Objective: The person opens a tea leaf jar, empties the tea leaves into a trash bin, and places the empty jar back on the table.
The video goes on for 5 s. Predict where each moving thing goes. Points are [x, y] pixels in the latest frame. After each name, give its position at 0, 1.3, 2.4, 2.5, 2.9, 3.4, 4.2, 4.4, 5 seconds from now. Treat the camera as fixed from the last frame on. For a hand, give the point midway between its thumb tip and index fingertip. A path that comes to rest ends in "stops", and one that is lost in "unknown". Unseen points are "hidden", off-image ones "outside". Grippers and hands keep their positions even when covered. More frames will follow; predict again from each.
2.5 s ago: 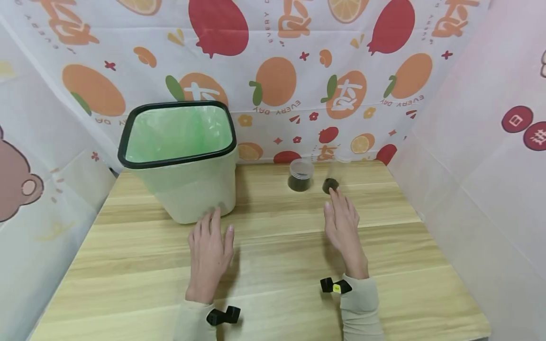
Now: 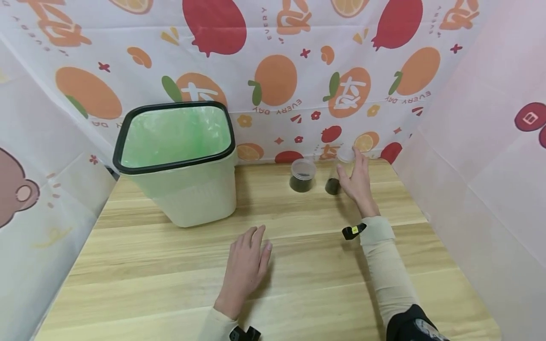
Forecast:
tall clear tea jar: [338, 172] [342, 172] [322, 177] [319, 179] [303, 188] [284, 199] [268, 215] [267, 216] [264, 222]
translucent round jar lid: [346, 153] [350, 152] [335, 155] [333, 155] [319, 164] [300, 173] [285, 191] [283, 194] [282, 204]
left hand: [253, 236] [250, 233] [248, 222] [248, 222] [249, 220] [249, 221] [252, 221] [251, 222] [246, 228]
right hand: [333, 156] [336, 152] [317, 155] [314, 156] [301, 165] [280, 176] [264, 195] [262, 197] [259, 201]

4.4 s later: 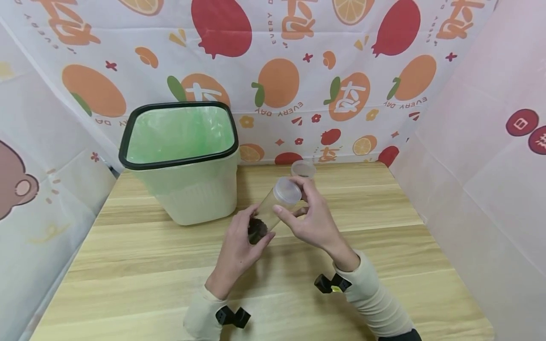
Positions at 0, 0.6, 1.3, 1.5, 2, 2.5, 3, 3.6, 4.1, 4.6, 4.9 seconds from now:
tall clear tea jar: [270, 213] [267, 219] [269, 220] [269, 221] [269, 224] [267, 226] [265, 224] stops
translucent round jar lid: [288, 191] [286, 201] [289, 203] [290, 205] [289, 209] [289, 213] [288, 209] [288, 208] [290, 207] [292, 208] [295, 205]
left hand: [253, 220] [248, 226] [250, 230] [249, 232] [252, 236] [248, 235] [244, 235] [240, 231] stops
right hand: [266, 195] [263, 199] [267, 203] [268, 205] [267, 212] [269, 219] [270, 216] [271, 194] [269, 204] [274, 211] [278, 209]

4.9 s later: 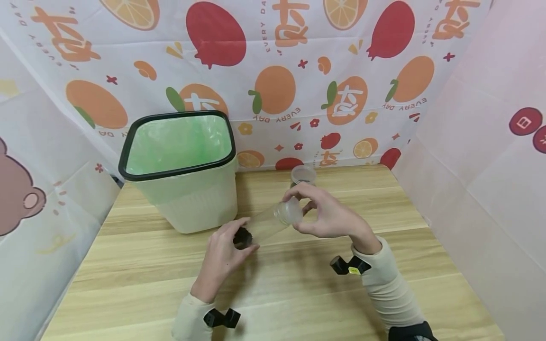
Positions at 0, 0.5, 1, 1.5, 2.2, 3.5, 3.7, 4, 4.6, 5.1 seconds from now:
tall clear tea jar: [263, 225] [259, 226] [257, 227] [254, 230] [252, 230] [237, 218] [232, 215] [217, 206] [169, 177] [132, 163]
translucent round jar lid: [292, 210] [299, 205] [320, 205] [332, 215] [337, 221] hidden hidden hidden hidden hidden
left hand: [238, 234] [234, 235] [232, 236] [229, 239] [227, 240] [214, 231] [207, 227] [193, 221] [141, 197] [104, 182]
right hand: [275, 214] [282, 208] [301, 207] [314, 213] [322, 220] [323, 208] [319, 206] [315, 205] [311, 208] [304, 214]

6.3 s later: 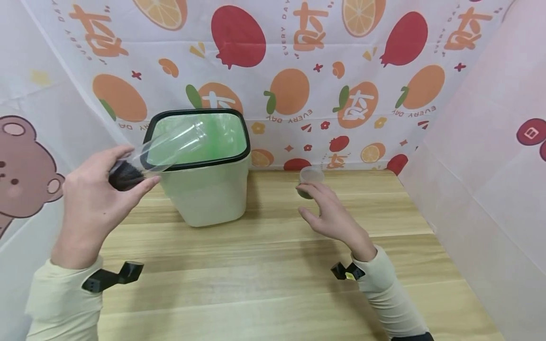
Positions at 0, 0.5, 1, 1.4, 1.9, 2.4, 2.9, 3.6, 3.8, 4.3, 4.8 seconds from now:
tall clear tea jar: [160, 153] [160, 155] [160, 153] [159, 153] [160, 152] [164, 150] [166, 145] [171, 141] [173, 139] [183, 121] [217, 101]
left hand: [128, 165] [128, 161] [127, 155] [131, 149] [134, 146] [144, 138] [151, 132] [141, 133] [133, 145] [120, 173] [124, 193]
right hand: [284, 199] [275, 190] [256, 175] [242, 166] [221, 150] [184, 149] [169, 151] [165, 150] [166, 149] [171, 137] [192, 112]

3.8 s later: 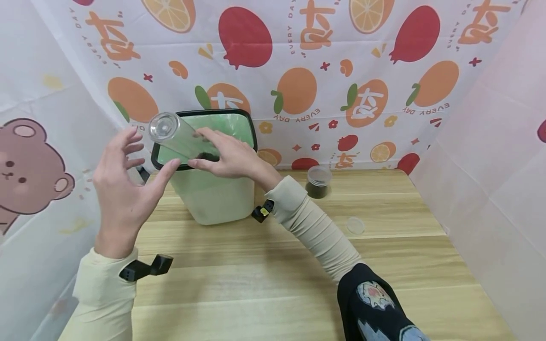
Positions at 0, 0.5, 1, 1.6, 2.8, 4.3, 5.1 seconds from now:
tall clear tea jar: [182, 138] [191, 121] [224, 101] [220, 107] [195, 151] [215, 177] [230, 199]
left hand: [142, 144] [131, 171] [135, 191] [134, 195] [131, 167] [193, 179] [221, 207]
right hand: [175, 148] [179, 136] [200, 112] [201, 125] [189, 137] [214, 150] [323, 163]

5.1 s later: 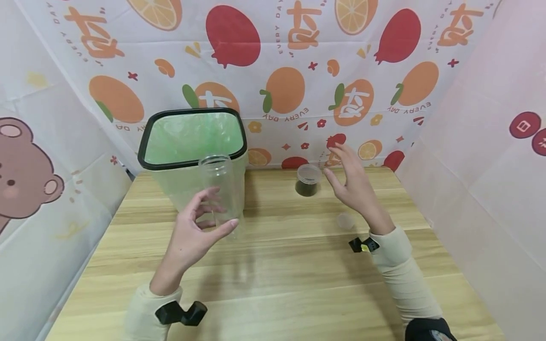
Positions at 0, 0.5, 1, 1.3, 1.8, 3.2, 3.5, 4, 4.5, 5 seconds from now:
tall clear tea jar: [221, 197] [239, 220] [250, 232] [251, 234] [254, 233] [274, 232] [274, 234] [274, 240] [277, 242] [277, 247]
translucent round jar lid: [346, 221] [346, 221] [341, 221] [341, 220] [338, 206] [293, 213] [295, 214] [294, 221] stops
left hand: [212, 205] [228, 226] [238, 235] [239, 238] [242, 237] [261, 235] [261, 235] [263, 237] [264, 241] [268, 248]
right hand: [312, 160] [324, 204] [322, 221] [323, 220] [319, 203] [272, 213] [273, 216] [274, 209] [280, 228] [280, 232]

